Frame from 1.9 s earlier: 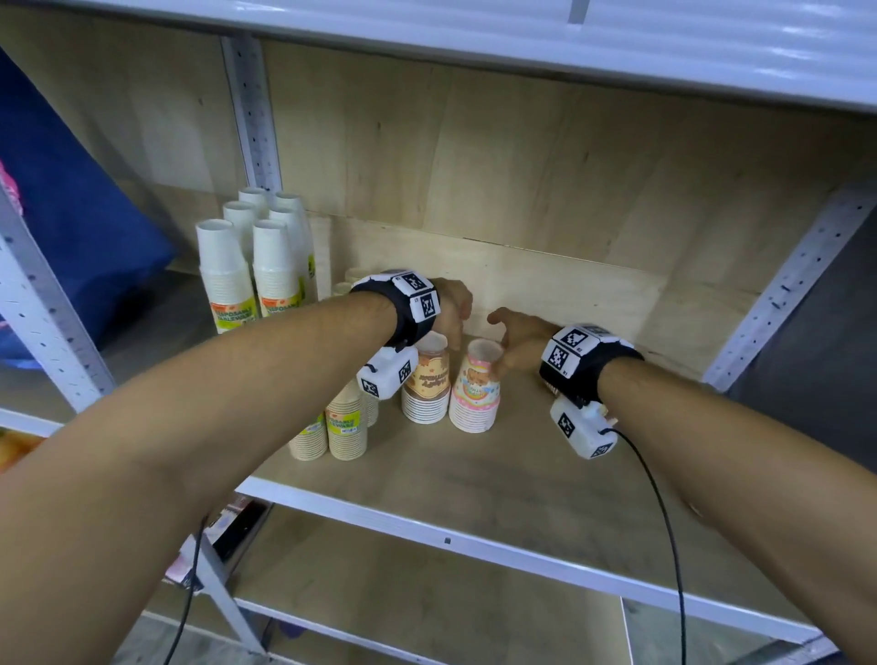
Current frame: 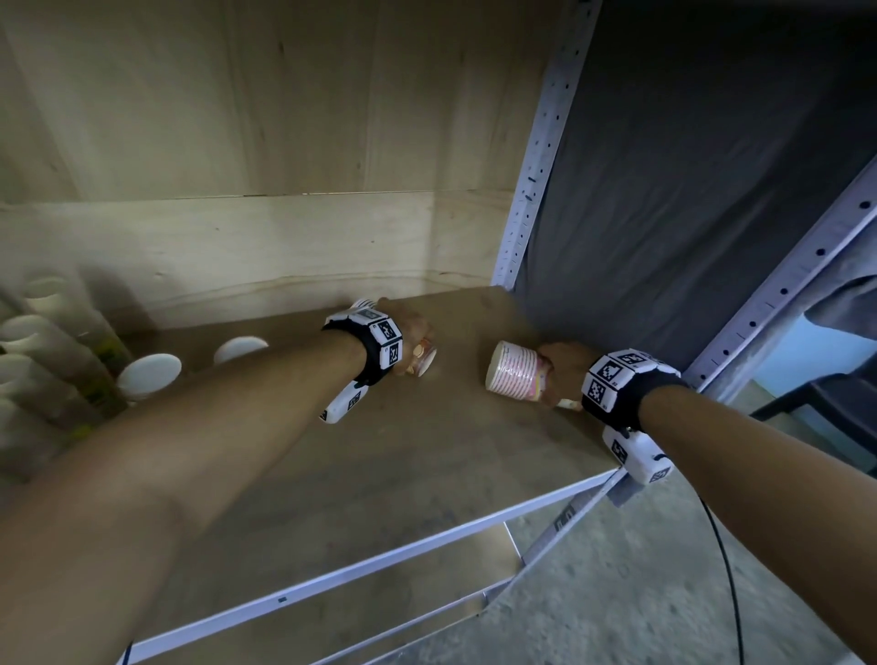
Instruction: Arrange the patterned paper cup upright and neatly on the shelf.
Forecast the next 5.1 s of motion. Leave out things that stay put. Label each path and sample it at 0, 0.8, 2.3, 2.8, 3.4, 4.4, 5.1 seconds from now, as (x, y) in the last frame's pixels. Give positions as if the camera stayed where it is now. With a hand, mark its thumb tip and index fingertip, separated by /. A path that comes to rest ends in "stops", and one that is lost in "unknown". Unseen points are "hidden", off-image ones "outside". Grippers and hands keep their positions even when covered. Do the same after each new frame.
brown patterned cup stack: (419, 359) (405, 331) (408, 362) (408, 361) (384, 294) (388, 281) (391, 279)
pink patterned cup stack: (519, 373) (507, 359) (464, 364) (464, 362) (431, 298) (427, 283) (428, 279)
left hand: (390, 369)/(412, 357) (432, 335)/(430, 307) (430, 324)/(430, 297) (429, 323)/(429, 300) (392, 255)/(383, 244) (390, 253)/(373, 237) (393, 252)/(371, 243)
right hand: (538, 394)/(540, 364) (516, 361)/(517, 315) (451, 323)/(467, 314) (450, 320)/(467, 312) (424, 271)/(433, 254) (409, 254)/(414, 252) (410, 259)/(416, 248)

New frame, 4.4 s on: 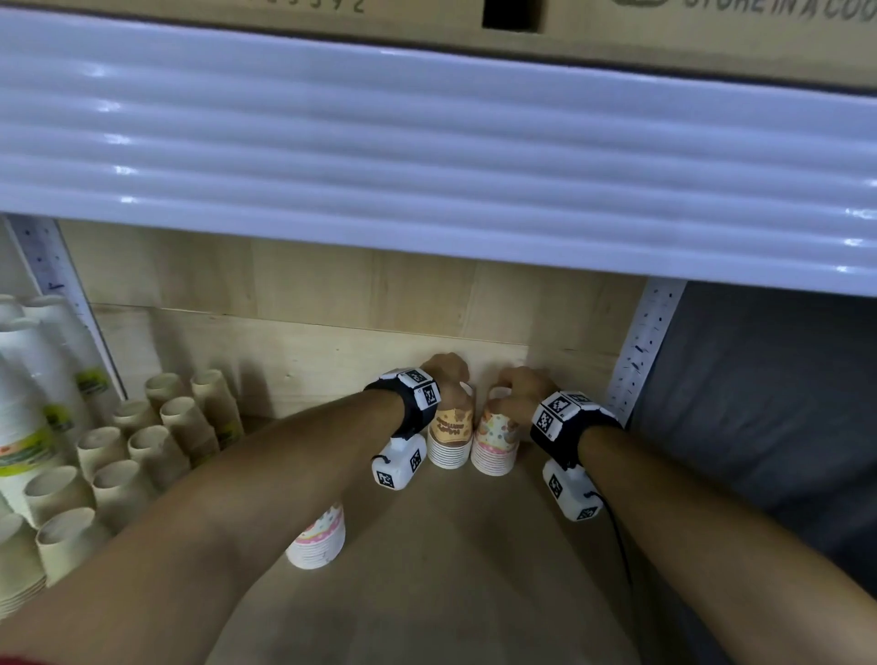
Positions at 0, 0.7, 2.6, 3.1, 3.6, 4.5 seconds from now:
brown patterned cup stack: (235, 456) (235, 456) (235, 456) (268, 476) (305, 498) (453, 475)
pink patterned cup stack: (317, 537) (317, 537) (298, 539) (294, 547) (359, 522) (509, 486)
left hand: (471, 397)/(462, 377) (475, 396)/(459, 382) (265, 469)/(265, 455) unknown
right hand: (490, 401)/(497, 400) (491, 405)/(501, 396) (278, 481)/(305, 445) (279, 503)/(297, 475) (355, 470)/(366, 443) (500, 450)/(495, 418)

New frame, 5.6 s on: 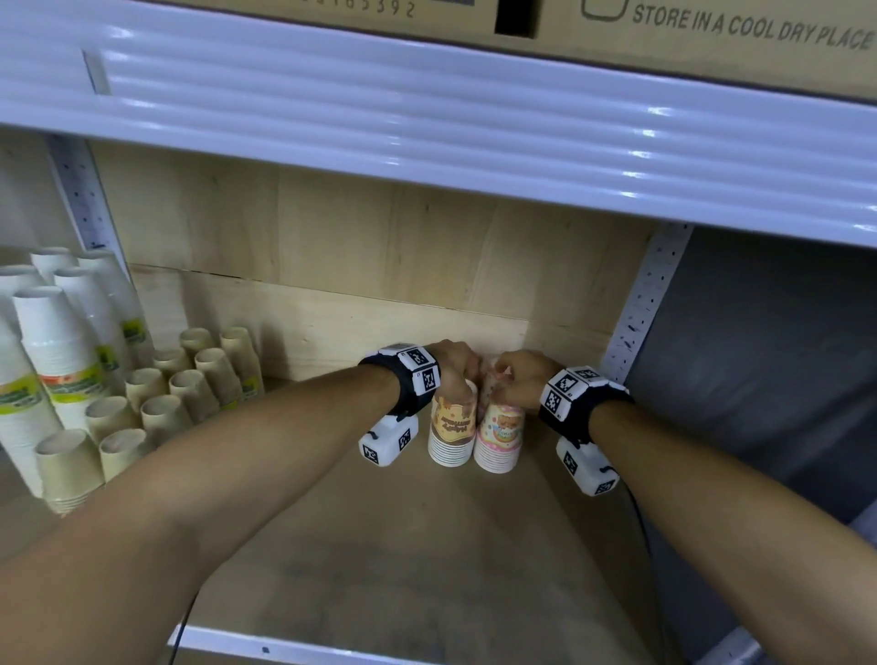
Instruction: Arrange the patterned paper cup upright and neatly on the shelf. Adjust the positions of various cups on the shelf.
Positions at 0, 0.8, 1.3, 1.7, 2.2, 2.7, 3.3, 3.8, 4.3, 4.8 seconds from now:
brown patterned cup stack: (452, 428) (414, 422) stops
pink patterned cup stack: (500, 435) (438, 427) stops
beige paper cup stack: (68, 470) (68, 470) (68, 470) (59, 525) (56, 530) (165, 494) (300, 374) (315, 350) (303, 349) (295, 348)
beige paper cup stack: (126, 454) (126, 454) (126, 454) (119, 522) (120, 525) (229, 478) (352, 379) (360, 359) (350, 364) (347, 364)
left hand: (469, 394)/(469, 378) (236, 327)/(245, 316) (69, 410)/(86, 389) (78, 462)/(96, 429) (78, 469)/(99, 447) (185, 421)/(199, 403) (323, 341)/(333, 328) (341, 332)/(349, 319) stops
right hand: (493, 397)/(495, 376) (314, 353)/(326, 331) (127, 423)/(142, 408) (84, 475)/(108, 458) (112, 472)/(119, 451) (223, 426)/(227, 406) (365, 352)/(371, 335) (379, 340)/(380, 332) (372, 340)/(372, 333) (368, 337)/(369, 319)

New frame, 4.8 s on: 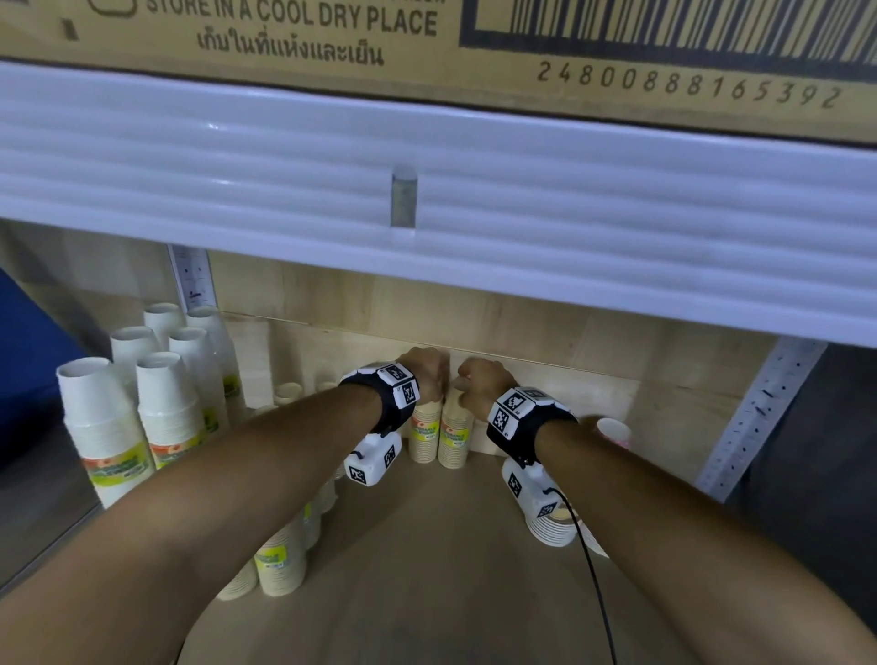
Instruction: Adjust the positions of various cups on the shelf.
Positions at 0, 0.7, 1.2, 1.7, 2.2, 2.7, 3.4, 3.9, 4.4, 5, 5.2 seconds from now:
beige paper cup stack: (425, 431) (389, 537) stops
beige paper cup stack: (237, 581) (237, 581) (204, 568) (203, 574) (209, 585) (332, 537) (416, 463) (422, 452) (421, 447) (407, 475) (407, 475)
beige paper cup stack: (281, 559) (281, 559) (259, 567) (255, 574) (266, 588) (389, 540) (489, 466) (487, 445) (486, 438) (475, 463) (475, 463)
left hand: (435, 393)/(440, 379) (340, 396)/(341, 376) (228, 469)/(243, 443) (236, 496)/(231, 482) (244, 491)/(248, 471) (350, 450)/(356, 433) (421, 412)/(430, 403) (429, 410)/(428, 399) (433, 407)/(433, 396) (411, 392)/(413, 364) (372, 380)/(374, 357)
right hand: (464, 395)/(462, 374) (351, 407)/(351, 389) (251, 492)/(263, 477) (249, 516)/(255, 485) (271, 510)/(280, 489) (390, 466)/(393, 430) (494, 419)/(495, 406) (501, 406)/(498, 395) (498, 398)/(492, 390) (479, 378)/(480, 356) (440, 373)/(443, 357)

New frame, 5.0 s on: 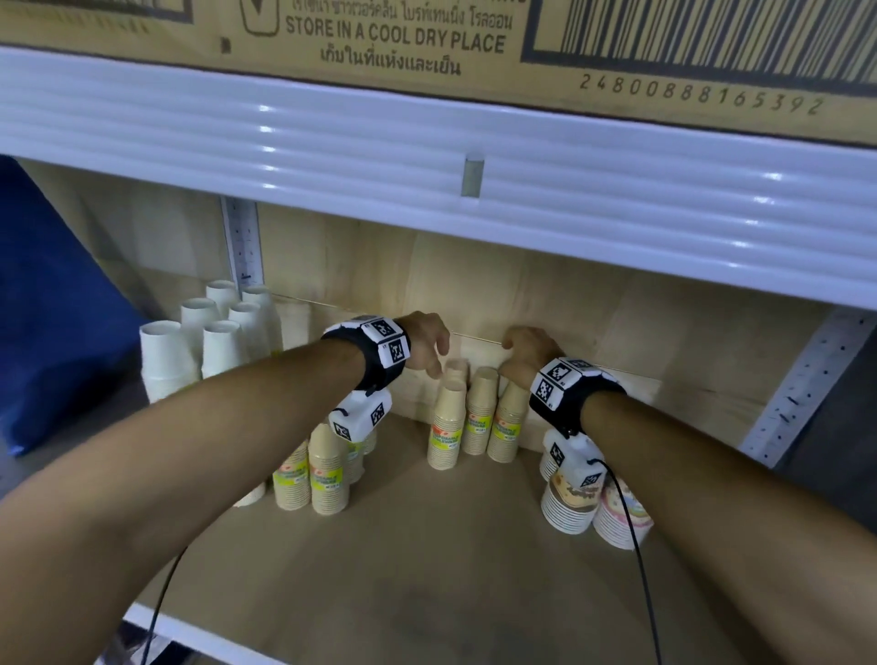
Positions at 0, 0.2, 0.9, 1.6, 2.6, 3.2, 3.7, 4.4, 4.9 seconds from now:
beige paper cup stack: (290, 479) (290, 479) (271, 476) (264, 484) (422, 460) (487, 431) (482, 429) (468, 462) (468, 462)
beige paper cup stack: (329, 469) (329, 469) (322, 473) (322, 473) (477, 462) (512, 449) (509, 445) (503, 472) (503, 472)
left hand: (440, 373)/(443, 349) (406, 359)/(408, 339) (300, 408)/(295, 396) (295, 421)/(310, 410) (443, 405)/(454, 397) (494, 399)/(503, 392) (494, 396)/(499, 394) (467, 361)/(471, 341) (366, 346)/(364, 332)
right hand: (504, 367)/(506, 347) (468, 359)/(472, 344) (313, 424)/(321, 414) (313, 440)/(330, 435) (474, 425)/(492, 414) (515, 418)/(521, 405) (513, 412)/(512, 400) (498, 375)/(502, 356) (381, 375)/(388, 359)

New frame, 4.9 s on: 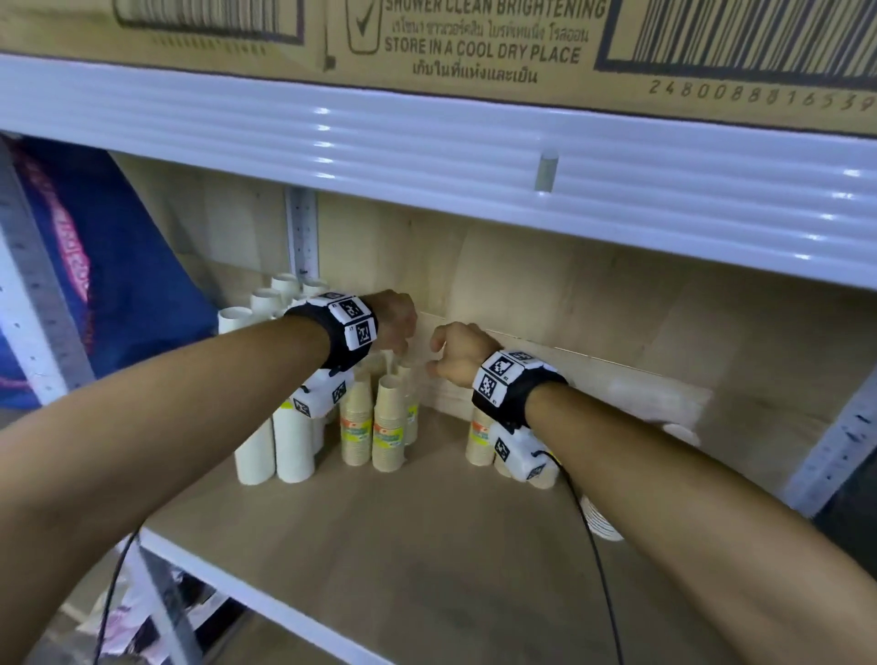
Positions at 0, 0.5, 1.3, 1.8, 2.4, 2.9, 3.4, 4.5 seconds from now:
beige paper cup stack: (356, 421) (350, 425) (363, 426) (434, 443) (472, 451) (474, 450) (465, 454) (465, 454)
beige paper cup stack: (389, 425) (378, 429) (395, 434) (473, 456) (507, 463) (508, 462) (499, 466) (499, 466)
beige paper cup stack: (372, 364) (372, 364) (372, 364) (372, 364) (372, 364) (372, 364) (372, 364) (371, 409)
left hand: (412, 340)/(410, 326) (370, 380)/(371, 366) (378, 384)/(380, 381) (447, 398)/(456, 387) (480, 411)/(488, 397) (486, 415)/(496, 399) (466, 370)/(473, 351) (384, 367)/(385, 361)
right hand: (425, 368)/(432, 354) (378, 394)/(387, 378) (399, 404)/(405, 390) (472, 417)/(487, 402) (510, 432)/(523, 426) (508, 429)/(517, 419) (487, 382)/(497, 367) (395, 379)/(394, 374)

